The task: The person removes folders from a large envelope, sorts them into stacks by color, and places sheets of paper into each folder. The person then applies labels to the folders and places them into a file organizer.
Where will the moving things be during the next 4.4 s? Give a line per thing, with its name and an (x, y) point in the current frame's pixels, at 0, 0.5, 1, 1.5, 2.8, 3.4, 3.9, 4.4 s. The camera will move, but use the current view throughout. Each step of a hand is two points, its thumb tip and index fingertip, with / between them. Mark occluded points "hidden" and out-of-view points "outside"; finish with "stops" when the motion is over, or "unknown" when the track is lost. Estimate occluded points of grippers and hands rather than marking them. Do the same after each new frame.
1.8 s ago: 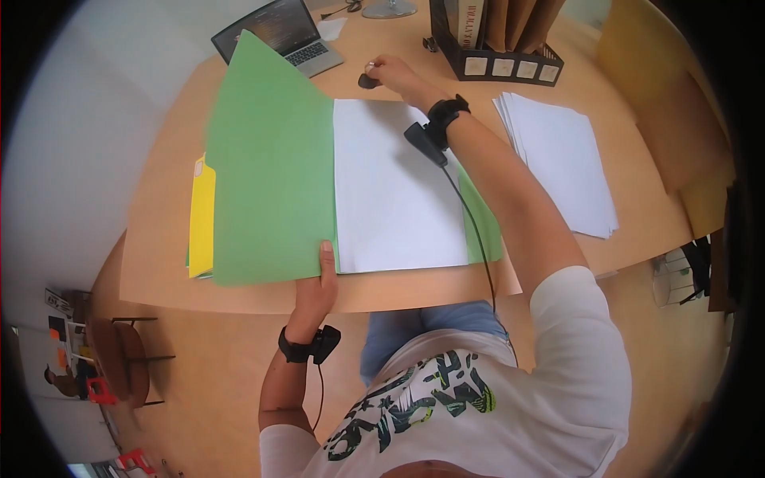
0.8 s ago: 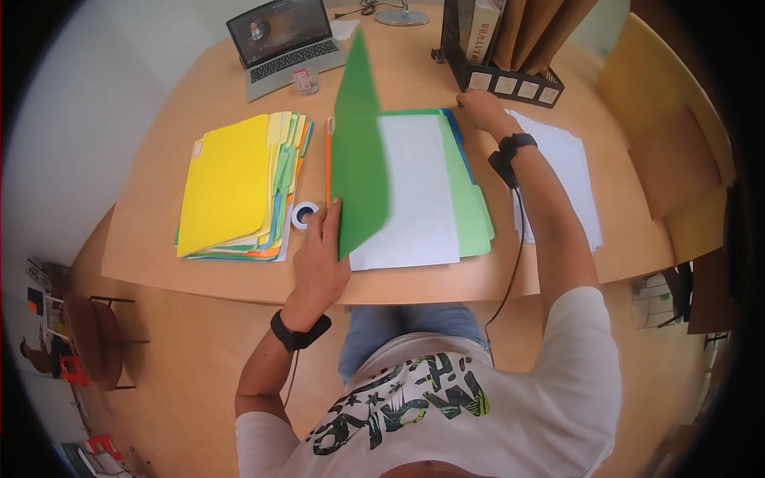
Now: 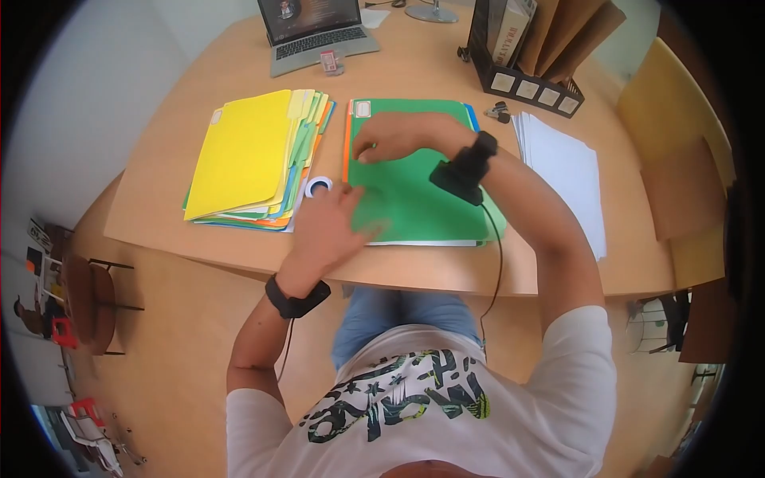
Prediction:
green file folder: (418, 174) (414, 172) (414, 172) (414, 172) (437, 168) (439, 170) (435, 172) (412, 140)
small white label sticker: hidden hidden (355, 112) (365, 110) (385, 110) (385, 110) (373, 109) hidden
left hand: (374, 219)/(356, 183) (327, 190)/(309, 167) (326, 198)/(323, 167) (368, 233)/(357, 195) (402, 229)/(410, 214) (412, 244)/(409, 225) (407, 247)/(408, 228) (339, 172)/(337, 152)
right hand: (363, 157)/(357, 153) (314, 175)/(312, 165) (368, 125)/(356, 121) (385, 128)/(374, 114) (490, 205)/(485, 200) (505, 179)/(508, 200) (489, 187)/(479, 181) (485, 171)/(474, 155)

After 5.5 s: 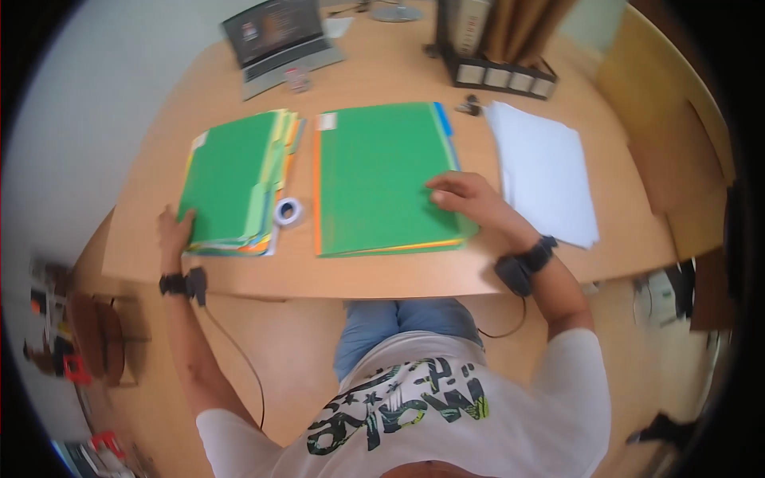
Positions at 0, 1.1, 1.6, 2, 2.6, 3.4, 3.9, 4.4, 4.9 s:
green file folder: (229, 179) (215, 184) stops
green file folder: (387, 177) (400, 174) (393, 175) (324, 180) (316, 182) (329, 181) (330, 177) stops
small black stapler: (469, 105) (469, 105) (469, 105) (469, 105) (469, 105) (469, 105) (462, 93) (456, 80) (343, 70)
white sheet of paper: (545, 171) (548, 174) (553, 171) (518, 137) (375, 162) (390, 176) stops
left hand: (190, 211)/(172, 207) (376, 240)/(375, 215) (339, 226)/(337, 213) (291, 233)/(287, 217) (297, 242)/(293, 227) (320, 231)/(319, 230) stops
right hand: (437, 199)/(429, 190) (514, 228)/(530, 210) (534, 209)/(536, 201) (520, 160)/(511, 150) (348, 228)/(351, 221) (322, 426)/(314, 394) (436, 98)/(429, 87) (461, 81)/(460, 78) (336, 60)/(333, 62)

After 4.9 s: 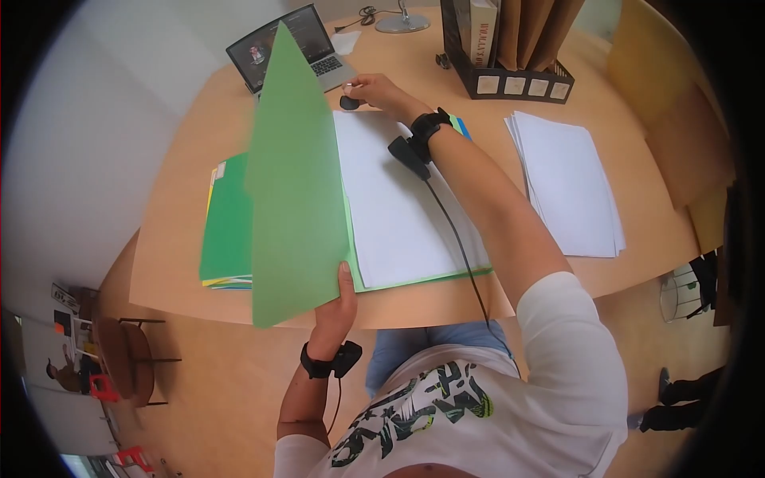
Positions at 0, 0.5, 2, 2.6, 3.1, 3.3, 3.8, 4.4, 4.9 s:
green file folder: (342, 207) (343, 204) (342, 221) (361, 229) (395, 215) (398, 222) (393, 209) (402, 222) (402, 222)
small black stapler: (350, 99) (346, 101) hidden (479, 126) stops
white roll of labels: (313, 245) (313, 245) (313, 245) (313, 245) (313, 245) (313, 245) (314, 241) (321, 224) (328, 229)
white sheet of paper: (404, 203) (404, 203) (404, 203) (407, 219) (434, 279) (434, 279) hidden hidden hidden
right hand: (342, 88)/(340, 90) (346, 87)/(345, 95) (448, 125)/(451, 113) (397, 236)/(378, 195) (447, 159)/(442, 145) (469, 111)/(466, 101) (325, 257)/(316, 227) (323, 240)/(311, 210) (349, 204)/(341, 190)

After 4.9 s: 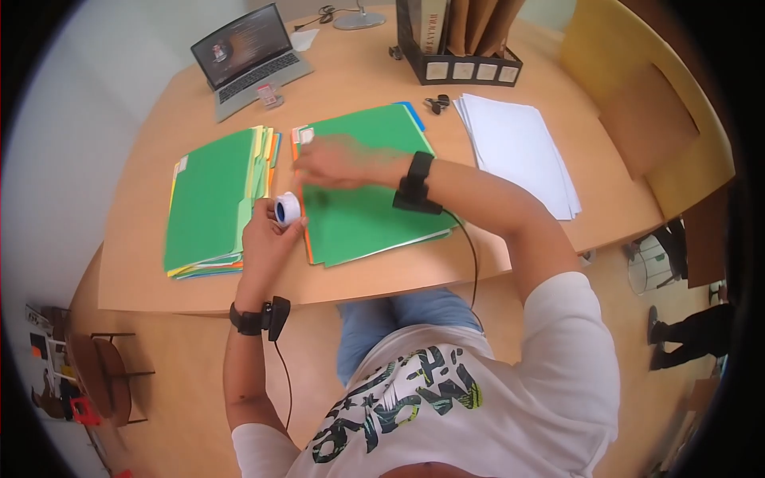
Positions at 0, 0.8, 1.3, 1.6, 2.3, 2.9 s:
green file folder: (368, 194) (368, 185) (365, 184) (371, 185) (206, 183) (220, 208)
small white label sticker: (296, 165) (303, 144) (301, 145) (299, 136) (176, 169) (186, 163)
left hand: (298, 222)/(279, 210) (272, 235)/(278, 202) (359, 259)/(353, 230) (338, 252)/(347, 233) (156, 233)/(154, 223) (168, 266)/(171, 253)
right hand: (307, 181)/(299, 169) (340, 146)/(309, 139) (331, 148)/(307, 148) (356, 136)/(342, 125) (427, 155)/(425, 142) (429, 160)/(423, 144)

